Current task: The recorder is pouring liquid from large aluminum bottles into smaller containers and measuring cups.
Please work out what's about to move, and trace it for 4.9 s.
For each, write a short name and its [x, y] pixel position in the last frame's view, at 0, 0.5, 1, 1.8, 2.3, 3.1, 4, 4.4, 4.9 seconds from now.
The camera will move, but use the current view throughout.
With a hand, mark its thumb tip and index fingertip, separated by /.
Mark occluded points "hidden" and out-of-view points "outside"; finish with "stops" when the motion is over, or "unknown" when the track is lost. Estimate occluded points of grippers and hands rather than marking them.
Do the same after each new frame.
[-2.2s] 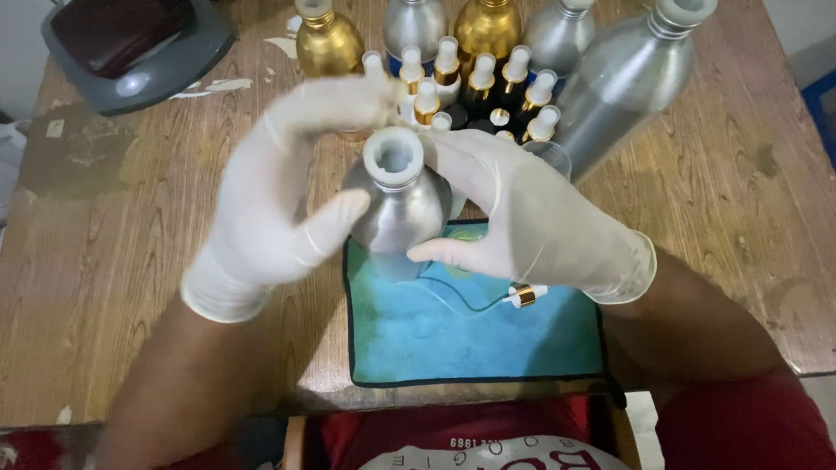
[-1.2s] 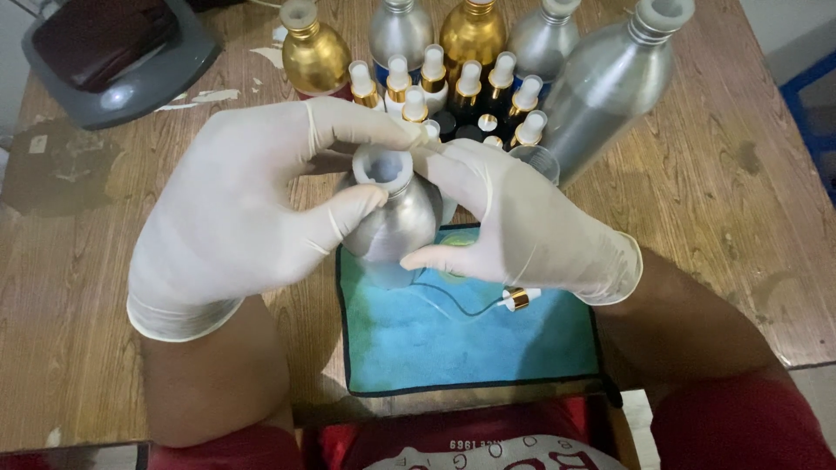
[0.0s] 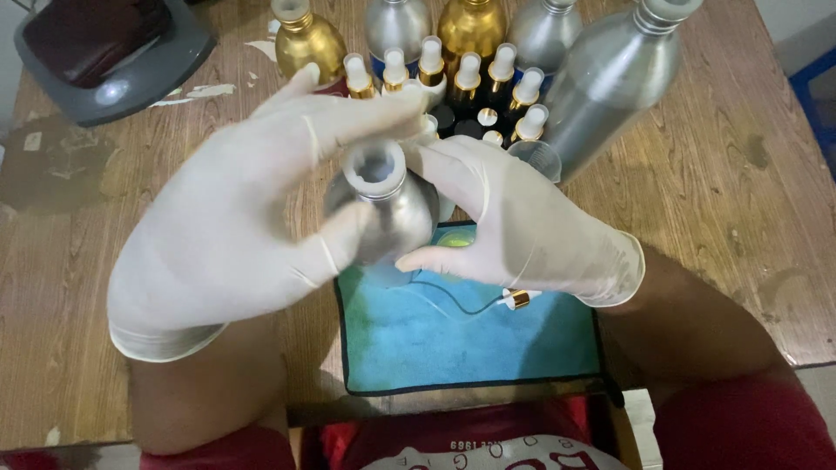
large silver aluminum bottle: [387, 225] [383, 220] [391, 229] [375, 220] [403, 217] [403, 217] [385, 214] [385, 216] [380, 211]
white plastic bottle cap: [375, 166] [376, 171] [374, 163] [391, 178] [494, 219] hidden hidden hidden hidden
left hand: [363, 225]/[408, 106] [385, 244]/[425, 116] [379, 204]/[401, 91] [414, 219]/[417, 139] [489, 283]/[507, 249] [387, 259]/[298, 112] [409, 293]/[358, 147] [413, 295]/[374, 151] [414, 280]/[377, 158]
right hand: [408, 280]/[385, 149] [411, 280]/[391, 151] [403, 277]/[380, 152] [398, 289]/[374, 143] [487, 286]/[483, 187] [535, 257]/[536, 244] [507, 260]/[503, 219] [505, 260]/[498, 224] [507, 256]/[500, 228]

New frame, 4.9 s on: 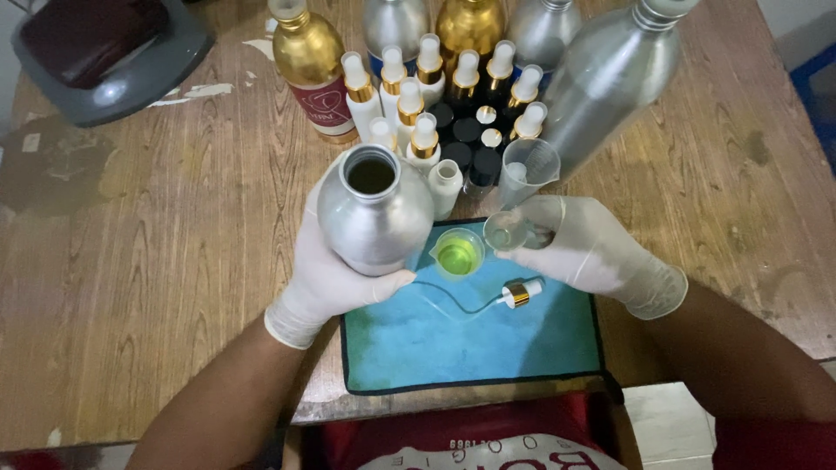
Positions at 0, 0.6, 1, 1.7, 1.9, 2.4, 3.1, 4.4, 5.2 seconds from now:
large silver aluminum bottle: [376, 217] [373, 208] [397, 226] [395, 229] [397, 229] [393, 230] [395, 229] [342, 200] [361, 214]
small clear measuring cup: [506, 232] [518, 228] [527, 234] [524, 242] [523, 241] [518, 239] [519, 240] [489, 241] [480, 242]
left hand: [412, 286]/[375, 163] [386, 271]/[334, 133] [387, 285]/[387, 160] [381, 279]/[402, 163] [385, 282]/[407, 162] [375, 279]/[410, 160] [369, 274]/[418, 162] [387, 265]/[318, 162] [396, 279]/[355, 170]
right hand: [506, 260]/[499, 231] [513, 256]/[509, 226] [515, 261]/[521, 229] [514, 269]/[522, 232] [512, 268]/[520, 233] [508, 269]/[517, 236] [506, 268]/[515, 240] [504, 258]/[497, 222] [494, 263]/[491, 227]

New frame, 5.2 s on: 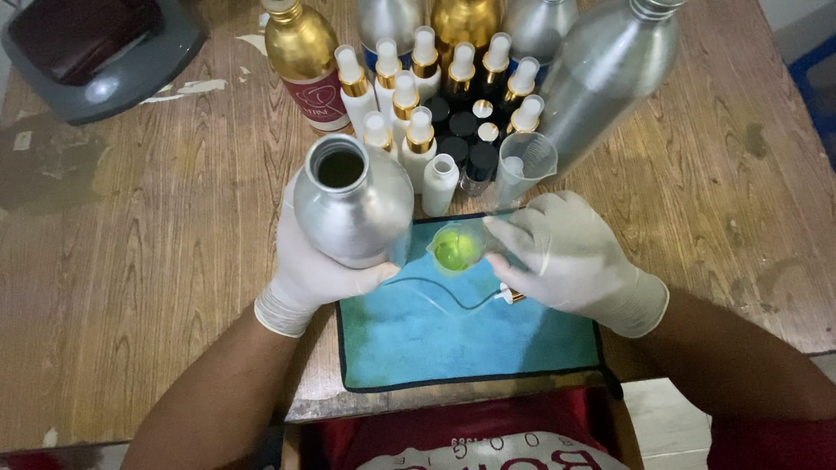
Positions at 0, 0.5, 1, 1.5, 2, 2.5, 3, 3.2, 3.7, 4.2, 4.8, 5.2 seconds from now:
large silver aluminum bottle: [355, 209] [362, 212] [365, 213] [364, 213] [363, 215] [361, 249] [361, 250] [360, 252] [363, 245] [365, 246] [361, 250] [363, 238]
white plastic bottle cap: hidden hidden hidden hidden [581, 337] [353, 197] [366, 195] [369, 197] [367, 188] [367, 193] [365, 201] [358, 186]
small clear measuring cup: [478, 236] [495, 231] [504, 234] [503, 232] [502, 240] stops
left hand: [393, 274]/[349, 164] [400, 281]/[374, 165] [397, 281]/[369, 160] [396, 280]/[369, 154] [397, 284]/[365, 156] [401, 303]/[383, 170] [402, 303]/[387, 179] [400, 304]/[386, 183] [398, 299]/[378, 178] [401, 302]/[391, 187] [402, 301]/[378, 183] [399, 297]/[378, 179]
right hand: [493, 257]/[488, 221] [490, 256]/[490, 229] [504, 267]/[516, 222] [515, 254]/[515, 224] [568, 365]/[536, 347] [369, 228]/[362, 182] [363, 224]/[378, 187] [368, 230]/[364, 180] [367, 220]/[329, 155] [384, 221]/[322, 157] [365, 240]/[322, 167] [374, 216]/[322, 141]

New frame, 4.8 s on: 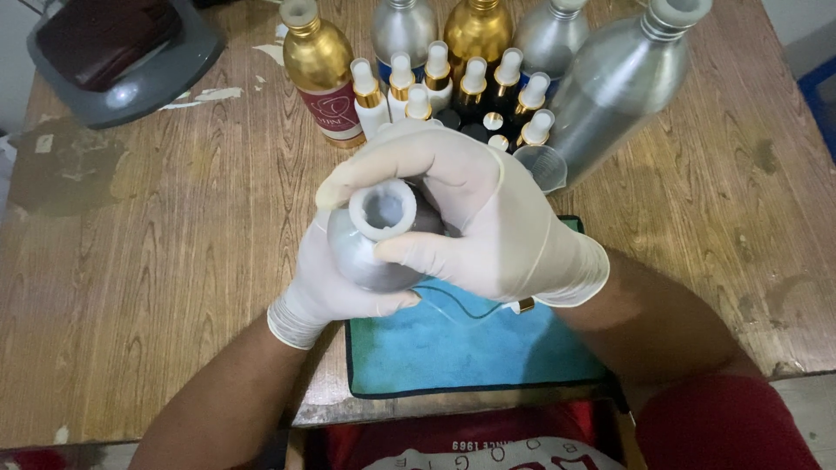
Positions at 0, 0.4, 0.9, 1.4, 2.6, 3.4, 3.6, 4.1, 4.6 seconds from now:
large silver aluminum bottle: [374, 255] [378, 243] [375, 242] [377, 243] [375, 242] [368, 223] [325, 180] [309, 135] [313, 132]
white plastic bottle cap: hidden hidden [385, 184] [383, 189] [391, 188] [361, 171] [293, 121] [250, 45] [263, 44]
left hand: [413, 306]/[392, 189] [410, 302]/[392, 186] [410, 299]/[390, 174] [407, 300]/[392, 181] [408, 300]/[387, 179] [404, 287]/[370, 163] [380, 248]/[305, 141] [365, 178]/[270, 116] [374, 179]/[265, 103]
right hand: [381, 245]/[344, 174] [392, 222]/[346, 149] [382, 226]/[344, 108] [392, 227]/[350, 121] [381, 218]/[349, 121] [413, 225]/[399, 92] [518, 176]/outside [614, 150]/outside [657, 127]/[646, 53]

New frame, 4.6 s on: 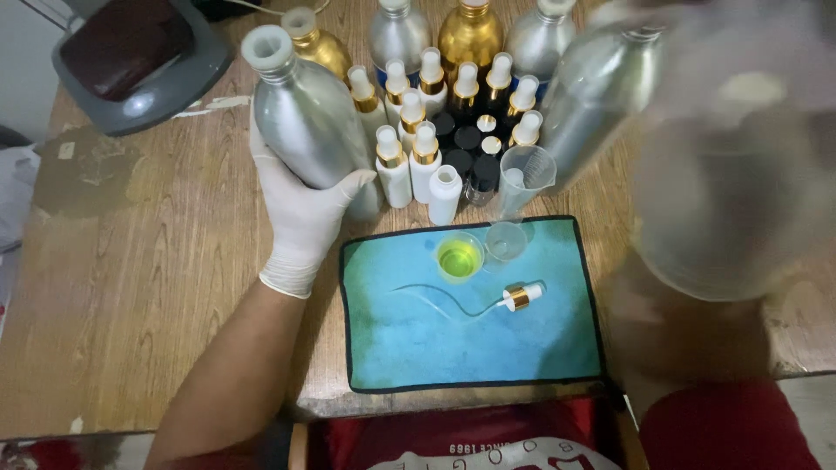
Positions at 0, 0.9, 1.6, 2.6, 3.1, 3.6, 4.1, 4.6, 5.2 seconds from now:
large silver aluminum bottle: [594, 94] [609, 86] [679, 174] [650, 223] [678, 188] [689, 186] [654, 238] [679, 219] [663, 217]
white plastic bottle cap: hidden [664, 11] [774, 102] [717, 145] [712, 148] [722, 152] [715, 138] [719, 146] [649, 148]
left hand: [375, 178]/[272, 106] [346, 179]/[229, 114] [571, 206]/[657, 53] [710, 154]/[786, 126] [681, 183]/[804, 130] [718, 189]/outside [737, 174]/[810, 21] [683, 159]/[776, 95] [642, 181]/[706, 106]
right hand: [642, 122]/[631, 52] [569, 142]/[631, 68] [642, 233]/[685, 123] [605, 258]/[646, 159] [600, 254]/[641, 141] [581, 248]/[611, 190] [600, 261]/[622, 266] [602, 256]/[647, 151] [595, 266]/[626, 160]

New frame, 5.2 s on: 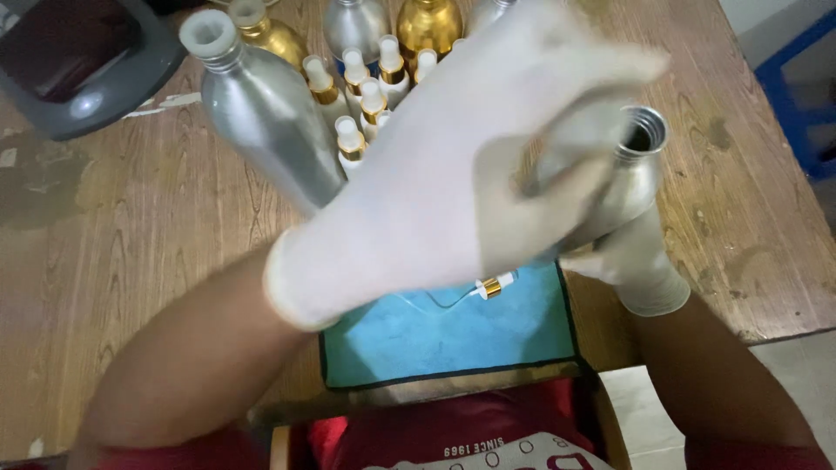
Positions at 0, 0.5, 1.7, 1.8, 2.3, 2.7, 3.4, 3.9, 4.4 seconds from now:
large silver aluminum bottle: [614, 202] [606, 187] [591, 212] stops
white plastic bottle cap: [584, 134] [393, 274] [397, 270] stops
left hand: [576, 167]/[624, 91] [389, 295]/[402, 250] [394, 295]/[398, 247] stops
right hand: [555, 253]/[577, 148] [557, 243]/[592, 144] [564, 258]/[570, 165] [567, 258]/[569, 166] [561, 252]/[568, 169] [566, 253]/[572, 168] [566, 258]/[572, 165] [571, 254]/[579, 160] [552, 254]/[567, 170]

